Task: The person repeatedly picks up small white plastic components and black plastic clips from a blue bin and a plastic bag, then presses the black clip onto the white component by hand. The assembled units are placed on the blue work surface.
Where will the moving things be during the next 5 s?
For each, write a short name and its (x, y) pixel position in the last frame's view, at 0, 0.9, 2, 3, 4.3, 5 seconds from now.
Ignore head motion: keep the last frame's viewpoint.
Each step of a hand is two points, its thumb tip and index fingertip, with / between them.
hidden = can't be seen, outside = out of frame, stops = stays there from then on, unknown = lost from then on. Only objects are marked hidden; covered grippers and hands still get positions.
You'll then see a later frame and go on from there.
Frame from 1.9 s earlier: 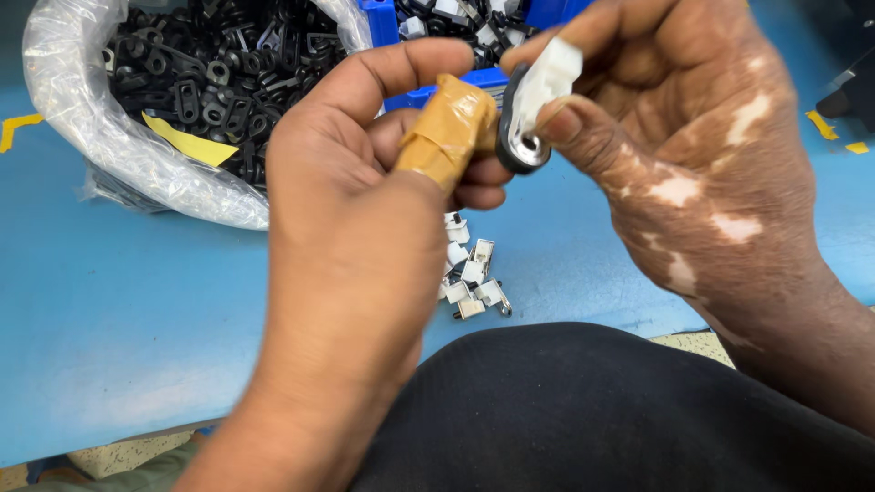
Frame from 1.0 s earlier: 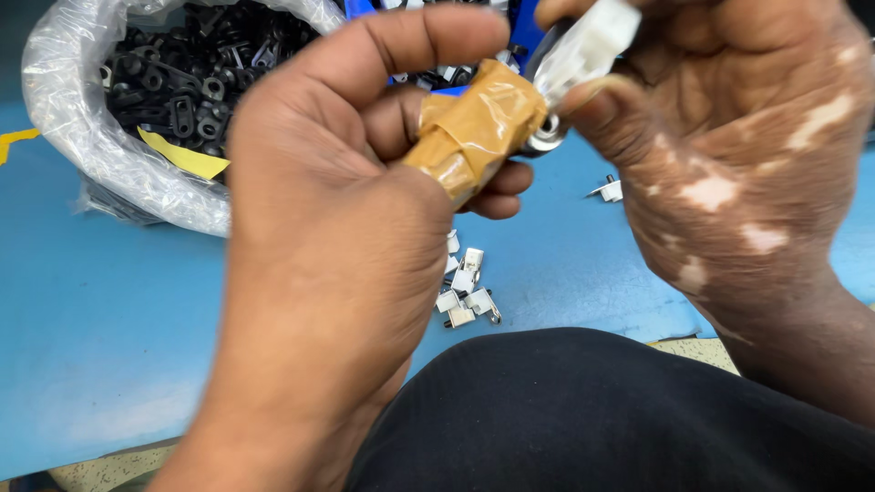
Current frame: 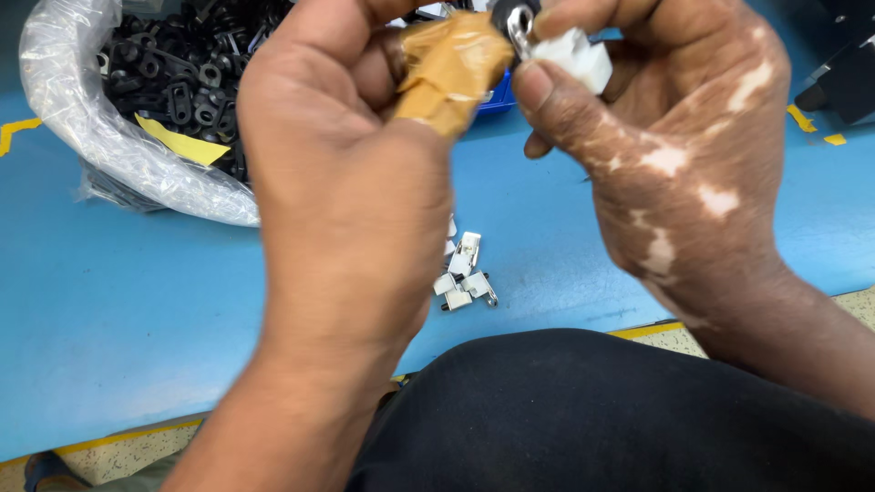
white plastic switch with metal tab: (571, 61) (594, 54) (569, 87) hidden hidden hidden
black clip: (509, 19) hidden (537, 122) hidden hidden hidden
white plastic switch with metal tab: hidden hidden hidden (509, 231) (509, 101) (522, 64)
black clip: hidden hidden hidden hidden (475, 142) (505, 100)
left hand: (459, 105)/(458, 23) (513, 125)/(493, 42) (444, 165)/(456, 41) (455, 224)/(452, 173) (442, 131)/(481, 136) (495, 116)/(495, 30)
right hand: (516, 62)/(544, 15) (539, 112)/(584, 62) (544, 132)/(534, 77) (508, 251)/(489, 212) (526, 112)/(517, 71) (526, 79)/(520, 45)

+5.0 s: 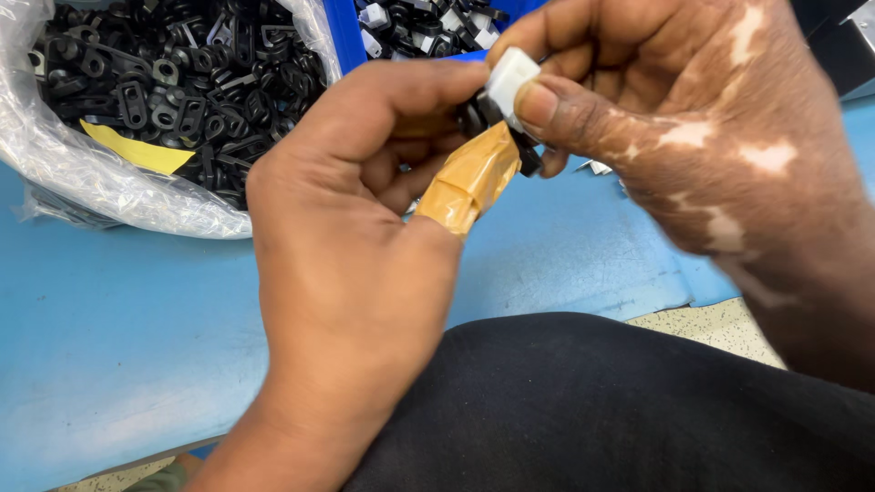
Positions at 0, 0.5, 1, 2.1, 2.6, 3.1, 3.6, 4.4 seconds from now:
white plastic switch with metal tab: (511, 82) (539, 96) (595, 70) (584, 109) (598, 103) hidden hidden hidden
black clip: (495, 120) (499, 169) hidden (598, 29) (579, 65) hidden hidden hidden
white plastic switch with metal tab: hidden hidden hidden hidden hidden (469, 218) (475, 207) (544, 90)
left hand: (486, 138)/(482, 48) (502, 86)/(504, 56) (472, 66)/(452, 19) (530, 84)/outside (519, 109)/(521, 35) (309, 202)/(322, 174) (365, 202)/(362, 166) (465, 122)/(481, 90)
right hand: (516, 98)/(507, 61) (538, 138)/(556, 59) (537, 110)/(550, 62) (539, 167)/(616, 48) (548, 173)/(632, 62) (589, 18)/(582, 7) (479, 224)/(474, 208) (549, 97)/(535, 58)

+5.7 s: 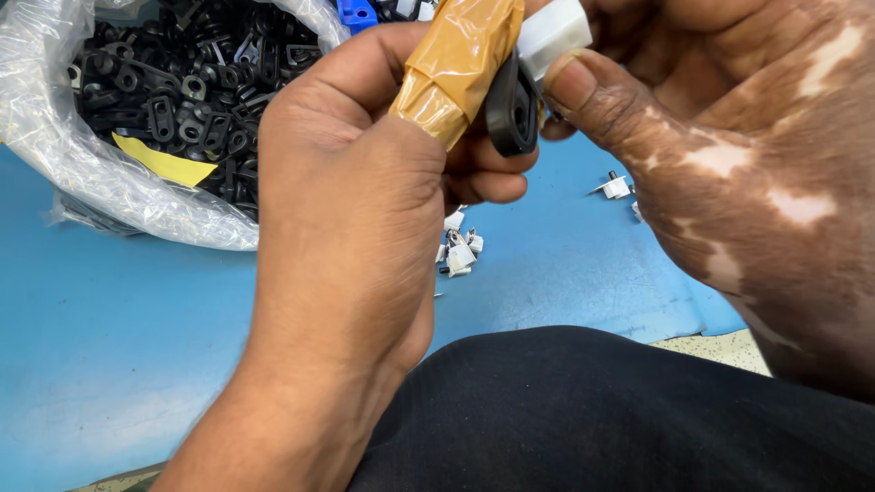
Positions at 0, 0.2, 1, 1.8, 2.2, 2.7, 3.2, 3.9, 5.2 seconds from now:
white plastic switch with metal tab: hidden (556, 22) (511, 45) (550, 54) (535, 69) (512, 94) (532, 116) (491, 176) hidden
black clip: (510, 107) (509, 118) (503, 114) (483, 80) (477, 83) (469, 89) (471, 120) (473, 154) hidden
white plastic switch with metal tab: (424, 283) (424, 283) (424, 283) (424, 283) (424, 283) (424, 283) (424, 283) (424, 283) (465, 260)
left hand: (469, 70)/(503, 24) (478, 71)/(487, 30) (444, 121)/(435, 12) (422, 129)/(429, 5) (453, 68)/(462, 21) (424, 75)/(437, 18) (445, 176)/(447, 83) (439, 158)/(450, 155) (306, 166)/(322, 148)
right hand: (548, 76)/(539, 21) (552, 78)/(557, 35) (538, 98)/(572, 66) (554, 113)/(609, 58) (541, 129)/(584, 68) (507, 146)/(542, 67) (474, 173)/(527, 75) (492, 210)/(518, 132) (451, 291)/(443, 274)

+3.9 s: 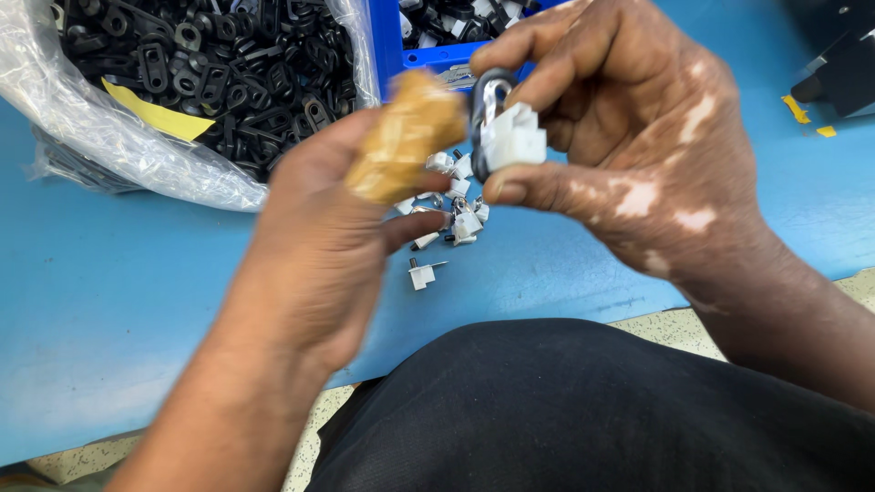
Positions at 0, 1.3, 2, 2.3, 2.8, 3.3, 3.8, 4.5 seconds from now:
white plastic switch with metal tab: (422, 276) (460, 239) (510, 108) (493, 123) (502, 130) (521, 122) (509, 77) (576, 27)
black clip: hidden hidden (480, 162) (469, 162) (451, 154) (461, 131) (478, 105) (506, 107)
left hand: (444, 125)/(454, 124) (292, 135)/(309, 116) (442, 127)/(466, 122) (432, 118)/(461, 114) (433, 142)/(470, 142) (445, 124)/(493, 110) (483, 145)/(477, 74) outside
right hand: (501, 182)/(534, 97) (445, 270)/(437, 253) (497, 141)/(504, 86) (496, 148)/(511, 80) (522, 155)/(519, 93) (535, 125)/(538, 92) (499, 101)/(493, 62) (554, 103)/(592, 6)

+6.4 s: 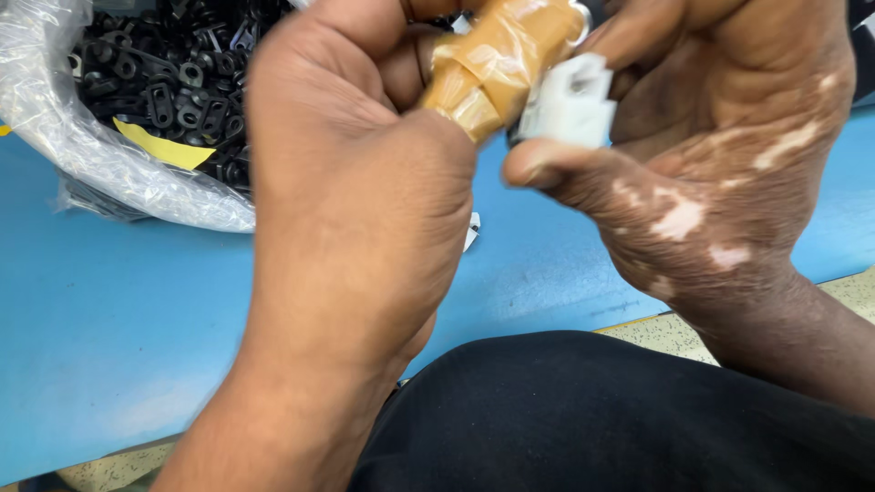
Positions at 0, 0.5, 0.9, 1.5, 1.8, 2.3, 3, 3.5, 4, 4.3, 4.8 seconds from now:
white plastic switch with metal tab: (569, 104) (551, 108) (575, 107) hidden hidden hidden hidden hidden hidden hidden hidden
black clip: (517, 130) (520, 73) (552, 55) hidden hidden hidden hidden hidden hidden hidden hidden
white plastic switch with metal tab: hidden hidden hidden hidden hidden (482, 167) (508, 106) (529, 6) (529, 12) (598, 32) outside
black clip: hidden hidden hidden hidden hidden (421, 216) (464, 125) (522, 114) (470, 152) (521, 149) (509, 108)
right hand: (510, 173)/(604, 51) (492, 190)/(581, 69) (506, 191)/(589, 79) (518, 132)/(530, 98) (460, 238)/(463, 193) (490, 171)/(492, 142) (515, 140)/(519, 83) (531, 60)/outside (493, 87)/outside (543, 124)/(549, 26) (596, 111)/(512, 37)

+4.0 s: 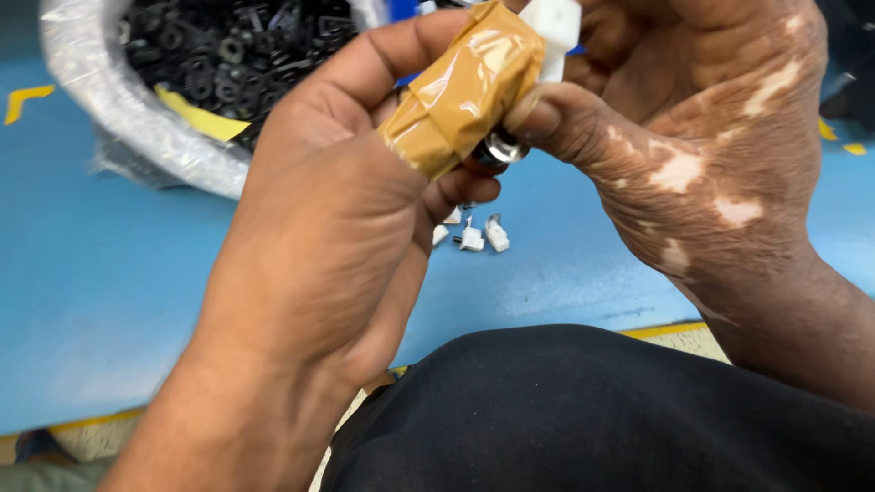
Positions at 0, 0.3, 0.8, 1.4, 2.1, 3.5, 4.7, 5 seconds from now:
white plastic switch with metal tab: (550, 34) (608, 55) (614, 19) (614, 38) (642, 25) (554, 65) hidden hidden
black clip: (489, 153) (535, 153) (527, 116) hidden hidden (548, 112) hidden hidden
white plastic switch with metal tab: hidden hidden hidden hidden hidden hidden (518, 171) (549, 106)
black clip: hidden hidden hidden hidden hidden hidden (475, 197) (518, 143)
left hand: (491, 75)/outside (508, 124)/(510, 50) (511, 100)/outside (483, 63)/outside (503, 42)/outside (463, 53)/(536, 72) (439, 176)/(461, 169) (478, 138)/(499, 113)
right hand: (515, 96)/(541, 16) (556, 130)/(567, 48) (604, 124)/(533, 56) (567, 74)/(565, 2) (566, 32)/outside (627, 146)/(596, 50) (533, 180)/(539, 149) (546, 168)/(542, 153)

